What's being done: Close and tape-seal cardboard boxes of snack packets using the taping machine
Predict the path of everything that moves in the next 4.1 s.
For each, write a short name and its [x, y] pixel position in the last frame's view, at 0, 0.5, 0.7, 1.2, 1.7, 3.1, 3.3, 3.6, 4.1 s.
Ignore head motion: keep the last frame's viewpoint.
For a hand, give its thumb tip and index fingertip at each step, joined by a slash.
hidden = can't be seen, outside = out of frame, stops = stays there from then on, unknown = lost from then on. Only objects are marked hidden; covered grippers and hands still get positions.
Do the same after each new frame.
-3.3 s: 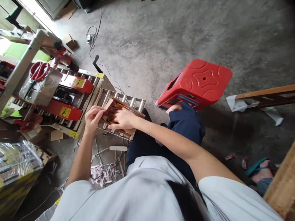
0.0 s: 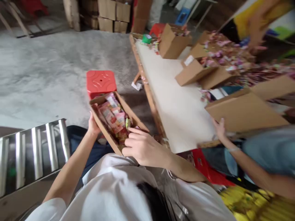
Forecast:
cardboard box of snack packets: [116, 123] [1, 162] outside [15, 159] [22, 154] outside hidden hidden hidden
right hand: [124, 150]/[126, 156] [39, 154]/[41, 159] [24, 155]/[5, 152] [18, 162]/[8, 167] [29, 155]/[7, 138] [95, 132]/[93, 133] [94, 132]/[92, 132] [97, 131]/[94, 131] [113, 126]/[110, 125]

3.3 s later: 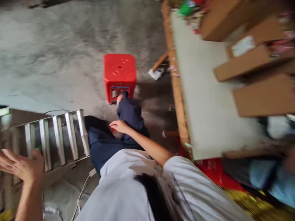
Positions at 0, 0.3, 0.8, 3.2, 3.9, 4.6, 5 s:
cardboard box of snack packets: [264, 98] [264, 98] [264, 98] [58, 142] [72, 139] [61, 139] [60, 137]
left hand: [50, 145]/[16, 139] [94, 138]/[83, 130] unknown
right hand: [112, 126]/[110, 126] [115, 126]/[113, 126] [134, 124]/[131, 123] [72, 153]/[77, 153] [54, 145]/[44, 152] [81, 150]/[65, 144] [70, 136]/[58, 132]

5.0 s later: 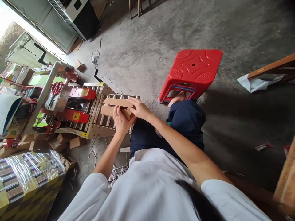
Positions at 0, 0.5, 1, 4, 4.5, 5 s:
cardboard box of snack packets: hidden hidden hidden [217, 130] [115, 108] [121, 111]
left hand: [134, 116]/[120, 106] [133, 117]/[124, 109] [133, 114]/[127, 103] unknown
right hand: [130, 108]/[125, 102] [130, 106]/[125, 106] [130, 109]/[124, 107] [243, 187]/[225, 189] [130, 118]/[129, 119] [119, 117]/[113, 116]

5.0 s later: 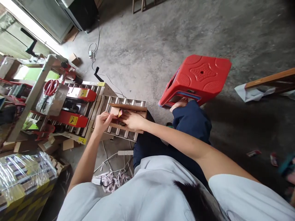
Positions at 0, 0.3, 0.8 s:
left hand: [112, 114]/[116, 119] [111, 109]/[109, 104] [133, 120]/[128, 107]
right hand: [124, 124]/[117, 122] [126, 110]/[120, 109] [134, 134]/[129, 122]

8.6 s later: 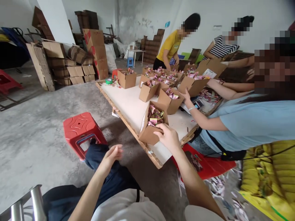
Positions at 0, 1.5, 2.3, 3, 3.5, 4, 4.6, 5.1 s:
cardboard box of snack packets: [153, 123] outside outside outside outside outside outside hidden
left hand: [119, 145]/[123, 146] outside outside outside outside outside outside unknown
right hand: [157, 131]/[156, 129] outside outside outside outside outside [27, 208]/[30, 203] [74, 174]/[76, 175]

